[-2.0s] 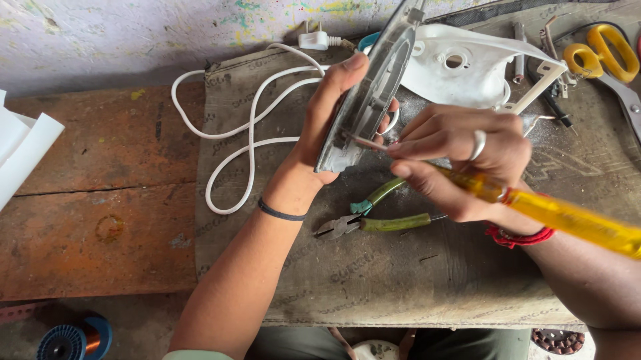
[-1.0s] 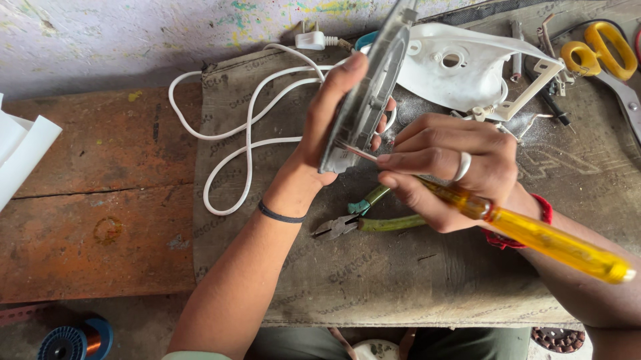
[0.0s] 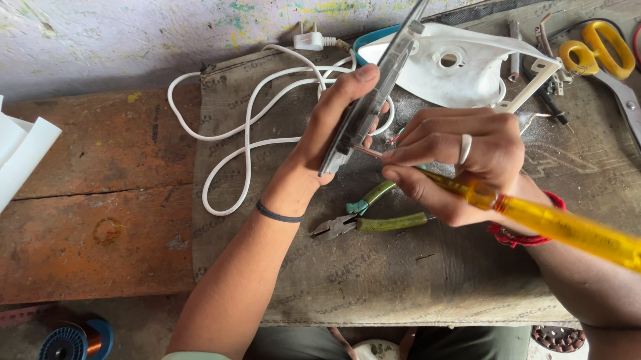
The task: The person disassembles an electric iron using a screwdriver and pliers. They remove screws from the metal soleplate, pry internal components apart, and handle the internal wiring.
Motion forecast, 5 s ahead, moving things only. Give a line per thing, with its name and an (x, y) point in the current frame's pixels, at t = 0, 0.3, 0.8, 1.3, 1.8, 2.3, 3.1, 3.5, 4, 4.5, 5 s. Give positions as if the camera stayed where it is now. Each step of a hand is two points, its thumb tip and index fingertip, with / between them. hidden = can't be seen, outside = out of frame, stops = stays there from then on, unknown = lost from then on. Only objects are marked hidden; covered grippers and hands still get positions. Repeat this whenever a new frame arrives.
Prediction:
metal iron soleplate: (374, 92) (363, 90) (364, 91) (367, 92) (364, 91) (312, 75) (313, 75) (311, 73) (313, 76) (307, 73) (307, 75)
yellow-handled screwdriver: (498, 202) (510, 165) (484, 209) (514, 166) (505, 187) (484, 201) (469, 205) (463, 204) (489, 195) stops
left hand: (360, 76)/(386, 96) (350, 58)/(380, 80) (356, 63)/(379, 83) (352, 62)/(384, 80) (341, 68)/(386, 65) (254, 26)/(363, 38) (257, 30)/(359, 37) (255, 28)/(358, 41) (253, 29)/(359, 44) (240, 31)/(354, 36) (239, 30)/(355, 38)
right hand: (387, 172)/(396, 167) (387, 156)/(393, 157) (384, 173)/(394, 168) (391, 156)/(400, 162) (393, 178)/(400, 179) (387, 170)/(395, 170) (383, 180)/(384, 181) (380, 169)/(383, 168) (387, 170)/(396, 174) (388, 165)/(400, 167) (390, 159)/(399, 163)

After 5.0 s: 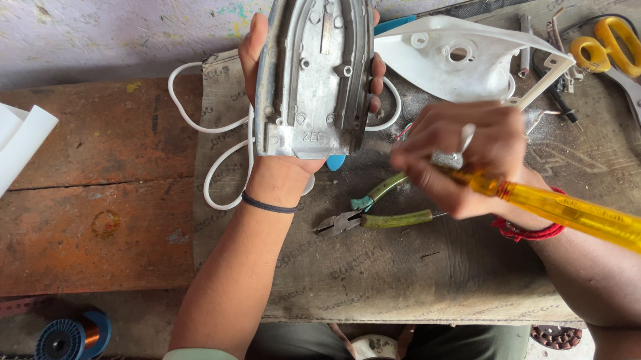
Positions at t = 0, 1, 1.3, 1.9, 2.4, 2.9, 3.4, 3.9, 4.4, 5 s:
metal iron soleplate: (317, 66) (328, 76) (329, 85) (321, 86) (326, 89) (328, 89) (326, 86) (327, 88) (327, 87) (322, 85)
yellow-handled screwdriver: (504, 190) (501, 194) (504, 183) (545, 167) (516, 191) (502, 200) (489, 220) (491, 222) (496, 221) (507, 190)
left hand: (248, 16)/(368, 27) (266, 15)/(374, 29) (276, 20)/(374, 36) (272, 19)/(369, 43) (276, 19)/(374, 39) (278, 18)/(373, 38) (278, 21)/(370, 40) (280, 23)/(372, 42) (278, 23)/(372, 40) (277, 21)/(367, 40)
right hand: (400, 155)/(409, 159) (424, 115)/(435, 132) (425, 108)/(434, 114) (431, 124)/(441, 132) (414, 144)/(424, 149) (424, 134)/(430, 148) (396, 170)/(405, 170) (393, 179)/(404, 174) (394, 177)/(402, 177) (398, 153)/(406, 157)

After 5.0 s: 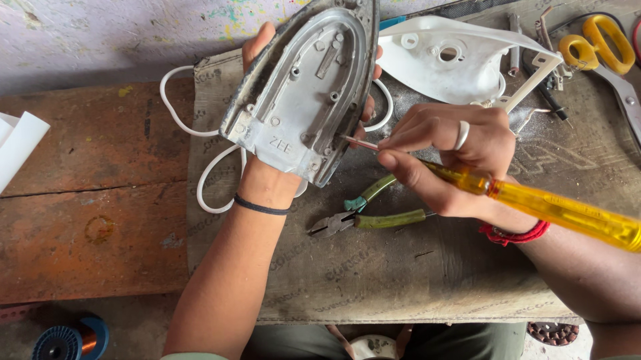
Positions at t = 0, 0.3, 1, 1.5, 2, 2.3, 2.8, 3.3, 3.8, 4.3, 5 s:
yellow-handled screwdriver: (493, 188) (494, 184) (506, 168) (514, 168) (516, 188) (497, 186) (503, 179) (500, 180) (482, 190) (489, 190) (522, 173)
left hand: (261, 25)/(351, 42) (262, 25)/(362, 42) (260, 26)/(369, 52) (268, 27)/(368, 58) (253, 24)/(361, 50) (256, 24)/(359, 50) (268, 23)/(363, 49) (262, 25)/(355, 39) (261, 25)/(353, 31) (259, 27)/(350, 34) (255, 23)/(353, 45)
right hand: (385, 154)/(393, 158) (383, 159)/(388, 162) (390, 163)/(400, 172) (389, 167)/(409, 181) (397, 164)/(410, 169) (386, 165)/(401, 167) (404, 129)/(421, 146) (402, 138)/(413, 156) (392, 147)/(402, 163) (401, 151)/(418, 164) (428, 92)/(445, 107)

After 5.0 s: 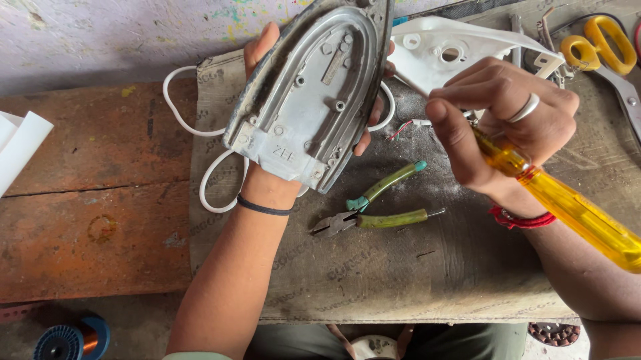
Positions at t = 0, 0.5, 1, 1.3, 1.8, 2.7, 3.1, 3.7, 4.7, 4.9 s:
metal iron soleplate: (314, 96) (326, 96) (327, 94) (328, 95) (336, 98) (336, 99) (335, 98) (336, 96) (337, 102) (337, 104)
yellow-handled screwdriver: (525, 174) (519, 182) (498, 183) (488, 184) (490, 172) (490, 164) (490, 166) (483, 164) (518, 133) (498, 160)
left hand: (261, 26)/(357, 47) (282, 31)/(376, 55) (281, 29)/(378, 53) (284, 29)/(378, 53) (295, 32)/(381, 61) (301, 39)/(380, 60) (301, 37)/(382, 64) (299, 37)/(379, 60) (301, 40)/(381, 64) (303, 41)/(385, 63)
right hand: (432, 94)/(448, 109) (444, 89)/(450, 105) (442, 93)/(444, 109) (439, 97)/(444, 109) (437, 90)/(443, 102) (438, 77)/(442, 91) (433, 82)/(440, 93) (438, 80)/(442, 92) (467, 46)/(470, 56) (453, 52)/(466, 67)

